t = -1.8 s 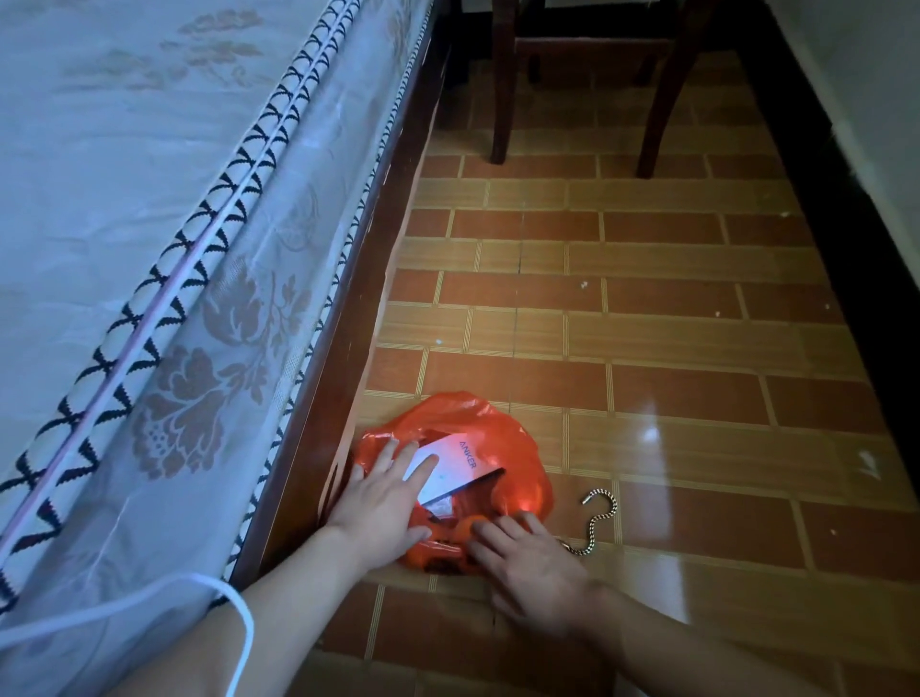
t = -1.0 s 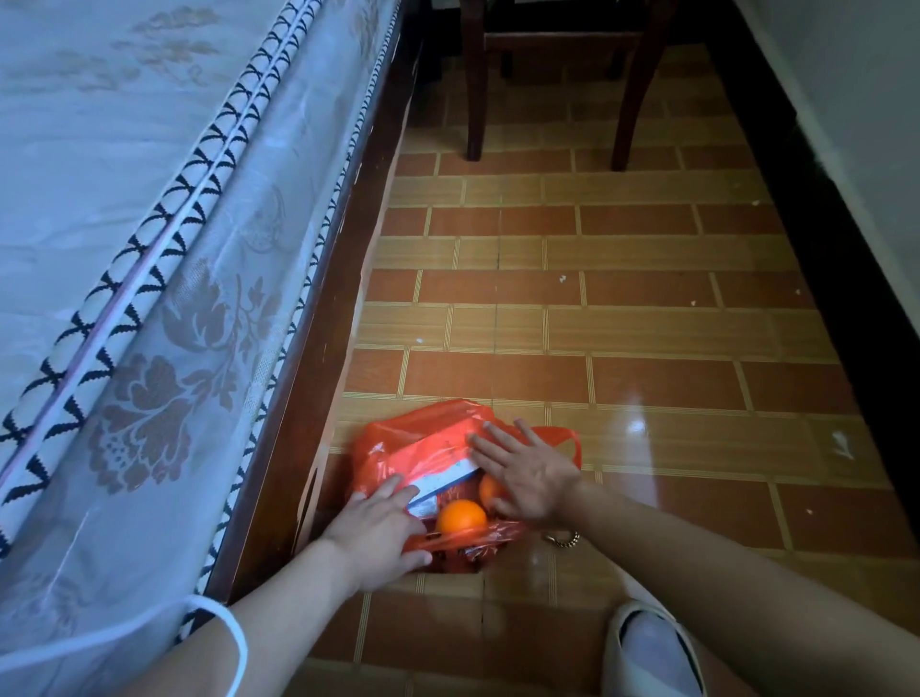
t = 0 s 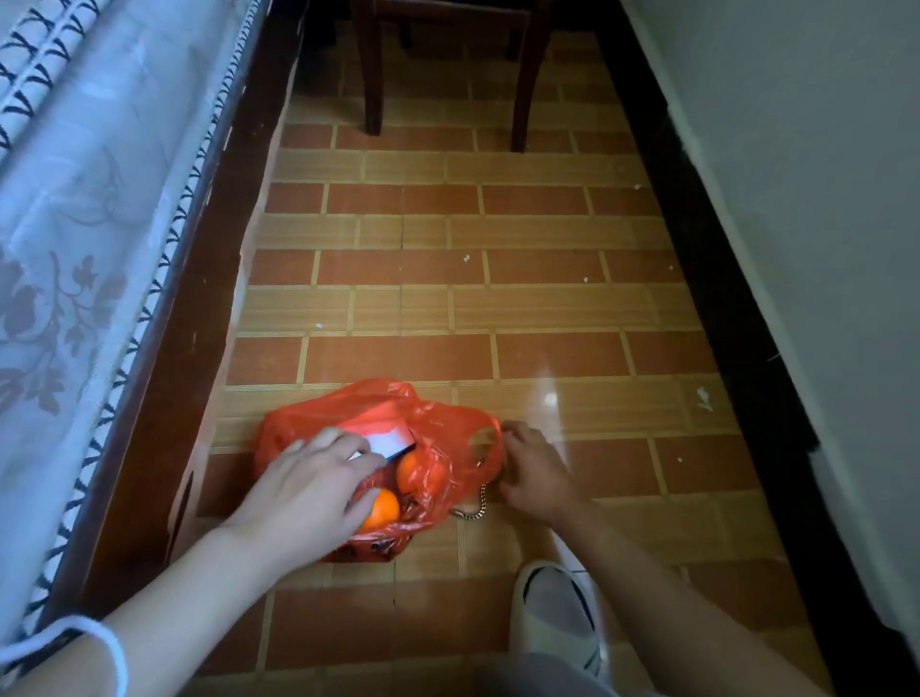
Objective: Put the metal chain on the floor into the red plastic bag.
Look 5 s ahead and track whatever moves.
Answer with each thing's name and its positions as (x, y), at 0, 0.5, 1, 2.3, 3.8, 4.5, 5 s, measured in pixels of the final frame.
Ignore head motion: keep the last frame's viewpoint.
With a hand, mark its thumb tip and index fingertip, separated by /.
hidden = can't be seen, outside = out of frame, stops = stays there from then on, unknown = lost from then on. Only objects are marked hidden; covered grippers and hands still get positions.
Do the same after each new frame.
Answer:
red plastic bag with box and fruit: (379, 463) (379, 463) (379, 463) (379, 463) (370, 469) (358, 470) (361, 461)
metal chain: (476, 506) (488, 508) (529, 360) (304, 458) (374, 471) stops
left hand: (371, 495)/(378, 467) (392, 503)/(394, 480) (382, 478)/(386, 452) (335, 468)/(339, 449) (276, 477)/(275, 452) (296, 408)/(269, 433) (309, 392)/(299, 386)
right hand: (496, 480)/(489, 433) (503, 493)/(498, 478) (540, 368)/(536, 357) (349, 468)/(344, 449) (450, 437)/(452, 400) (424, 395)/(418, 395) (420, 365)/(413, 361)

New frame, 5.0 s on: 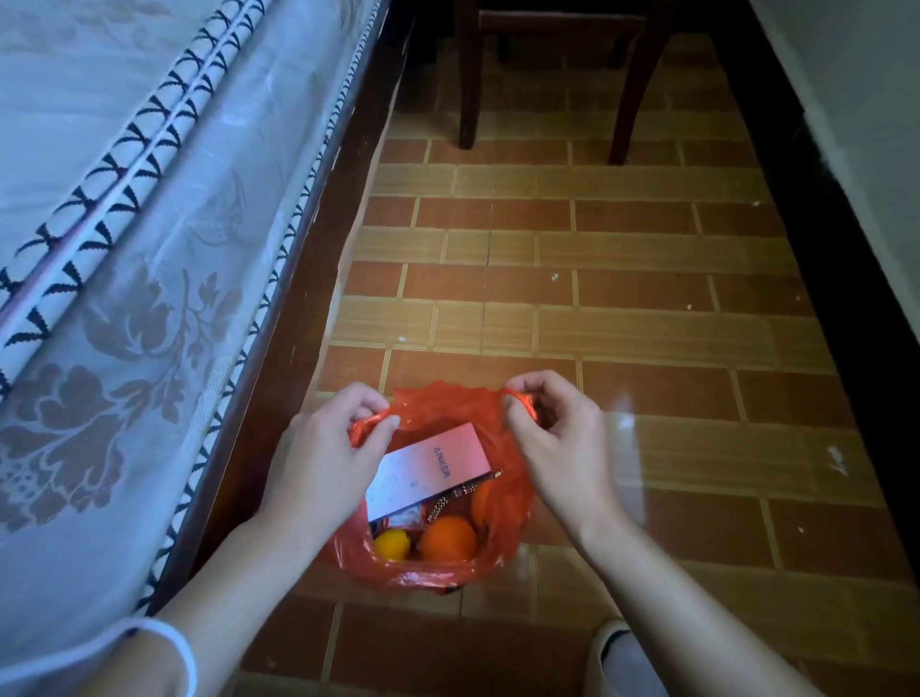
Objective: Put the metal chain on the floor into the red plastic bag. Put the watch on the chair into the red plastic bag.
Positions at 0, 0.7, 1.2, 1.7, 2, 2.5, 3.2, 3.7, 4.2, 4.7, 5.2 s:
red plastic bag with box and fruit: (436, 486) (454, 470) (465, 348) hidden hidden hidden hidden hidden hidden hidden outside
left hand: (397, 419)/(388, 413) (344, 415)/(338, 431) unknown
right hand: (512, 401)/(506, 397) (556, 341)/(567, 364) unknown

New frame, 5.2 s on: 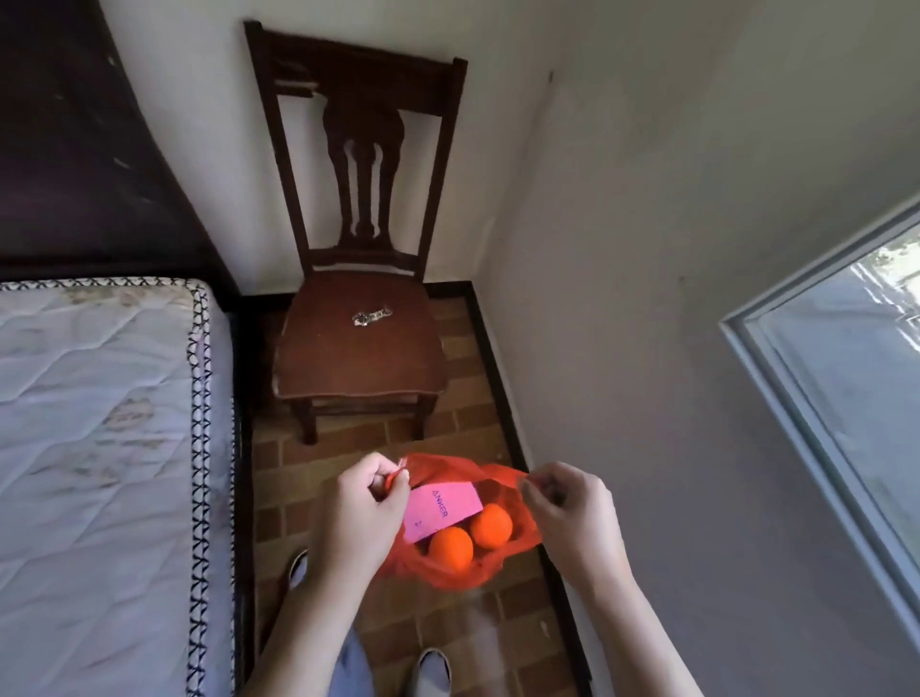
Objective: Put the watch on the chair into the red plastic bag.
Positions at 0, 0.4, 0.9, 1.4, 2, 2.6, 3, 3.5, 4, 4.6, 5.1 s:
red plastic bag with box and fruit: (457, 522) (415, 475) (375, 473) (363, 469) (362, 468) (362, 483) (361, 480) (357, 484) (364, 484) stops
left hand: (401, 475)/(393, 492) (367, 462)/(360, 472) (346, 461)/(341, 467) (341, 458)/(339, 464) (344, 448)/(337, 450) (340, 487)/(334, 467) (344, 458)/(329, 460) (340, 526)/(351, 502) (348, 520)/(348, 512) (341, 510)/(346, 475) (346, 511)/(348, 474)
right hand: (527, 486)/(527, 497) (462, 465)/(462, 469) (406, 467)/(404, 470) (392, 463)/(388, 464) (382, 447)/(381, 441) (384, 487)/(380, 449) (381, 465)/(379, 443) (371, 490)/(361, 454) (390, 483)/(381, 451) (372, 523)/(359, 496) (379, 499)/(364, 467)

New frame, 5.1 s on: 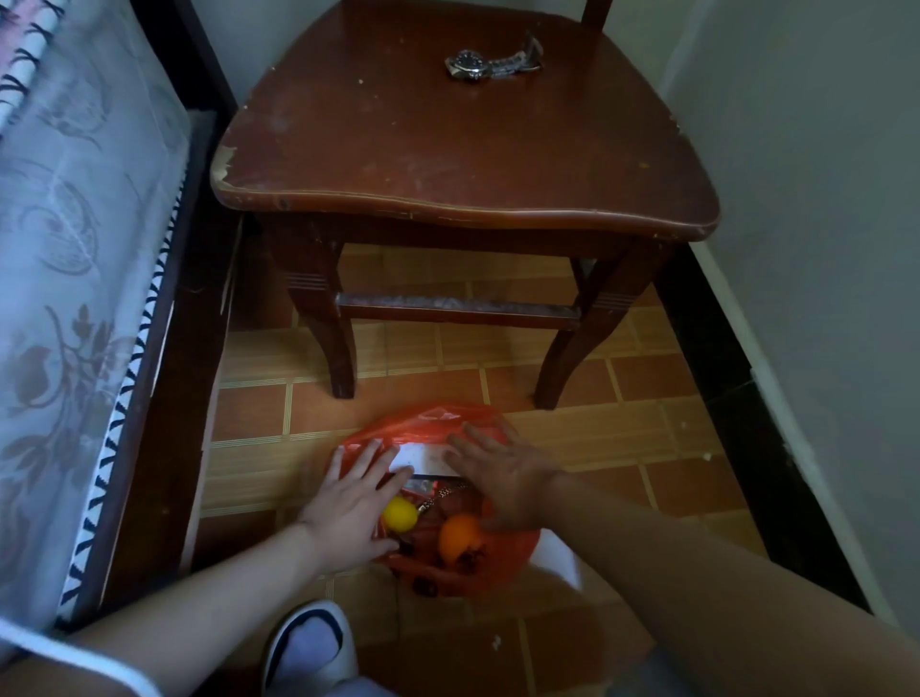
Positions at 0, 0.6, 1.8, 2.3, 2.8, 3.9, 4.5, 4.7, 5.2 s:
silver wristwatch: (487, 65) (487, 65) (476, 68) (446, 109) (440, 174) (504, 406) (491, 403) (494, 409) (459, 439)
left hand: (403, 538)/(411, 457) (432, 502)/(436, 441) (416, 265)/(391, 182) (420, 267)/(392, 184) (418, 257)/(376, 146) (511, 423)/(515, 398) (494, 413)/(501, 393) (497, 416)/(494, 396) (446, 442)/(463, 434)
right hand: (477, 519)/(446, 446) (488, 505)/(464, 421) (483, 86)/(485, 33) (497, 116)/(462, 106) (487, 218)/(468, 171) (539, 398)/(518, 387) (522, 428)/(515, 418) (524, 424)/(504, 413) (503, 437)/(492, 429)

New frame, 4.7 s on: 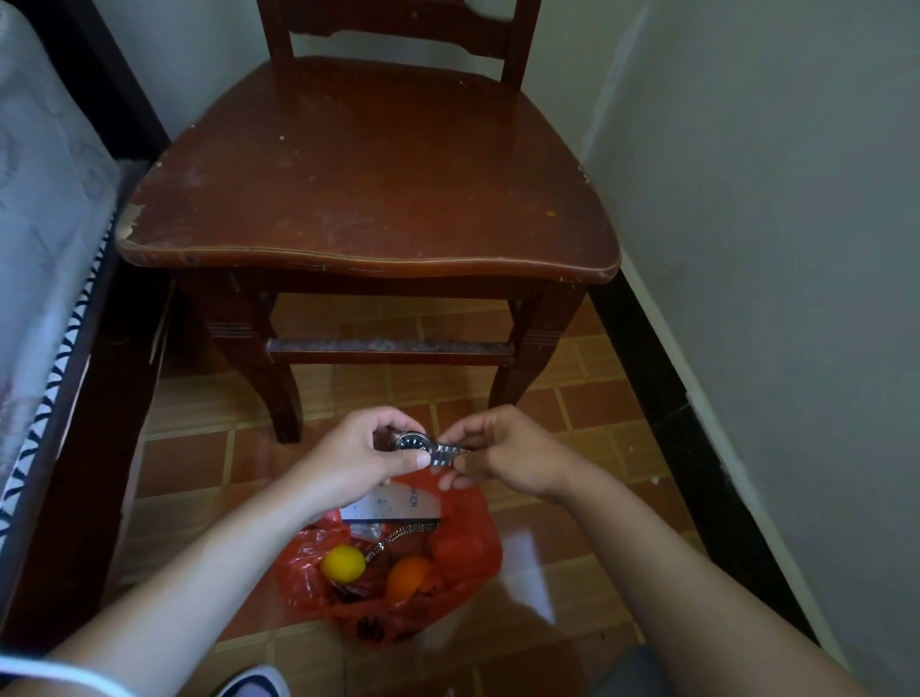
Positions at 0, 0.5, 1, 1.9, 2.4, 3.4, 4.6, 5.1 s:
red plastic bag with box and fruit: (392, 555) (392, 555) (392, 555) (392, 555) (392, 555) (380, 541) (391, 526) (387, 515)
silver wristwatch: (427, 450) (390, 484) (357, 486) (373, 540) stops
left hand: (427, 458)/(425, 437) (377, 488)/(396, 478) (374, 494)/(378, 487) (357, 542)/(367, 526) (342, 536)/(352, 521) (338, 520)/(337, 507) (341, 493)/(341, 472) (347, 467)/(336, 491)
right hand: (459, 463)/(439, 453) (437, 478)/(427, 470) (385, 479)/(421, 490) (413, 536)/(407, 531) (416, 526)/(407, 523) (434, 498)/(423, 489) (444, 507)/(443, 502) (404, 404)/(417, 422)

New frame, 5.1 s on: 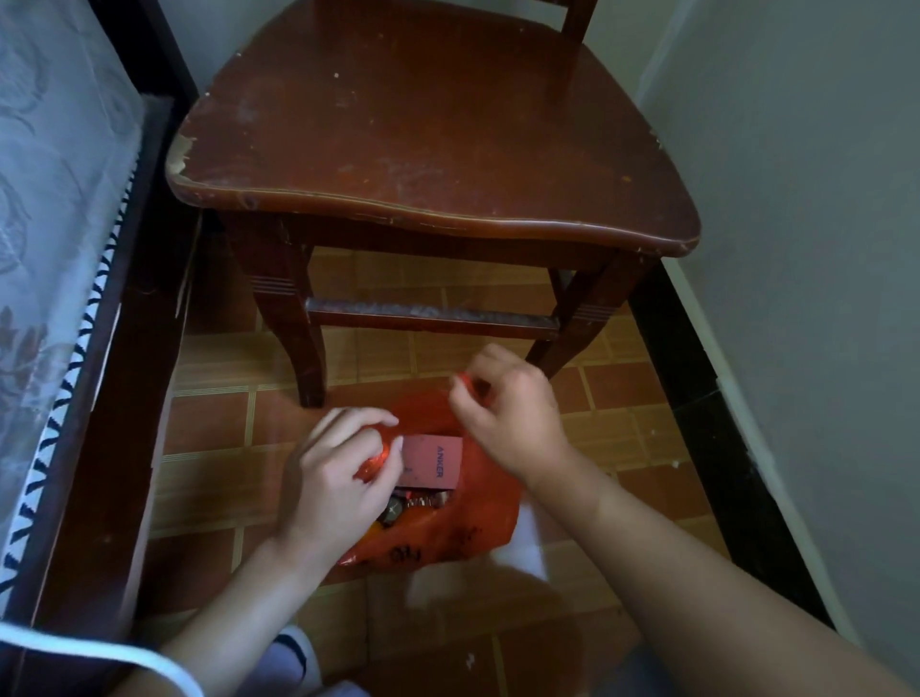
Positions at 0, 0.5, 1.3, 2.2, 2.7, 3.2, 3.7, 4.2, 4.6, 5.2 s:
red plastic bag with box and fruit: (431, 486) (424, 472) (423, 439) hidden hidden hidden hidden hidden hidden hidden
left hand: (394, 435)/(382, 459) (387, 403)/(383, 403) (367, 365)/(362, 371) unknown
right hand: (455, 374)/(465, 393) (466, 380)/(475, 404) (471, 331)/(480, 356) unknown

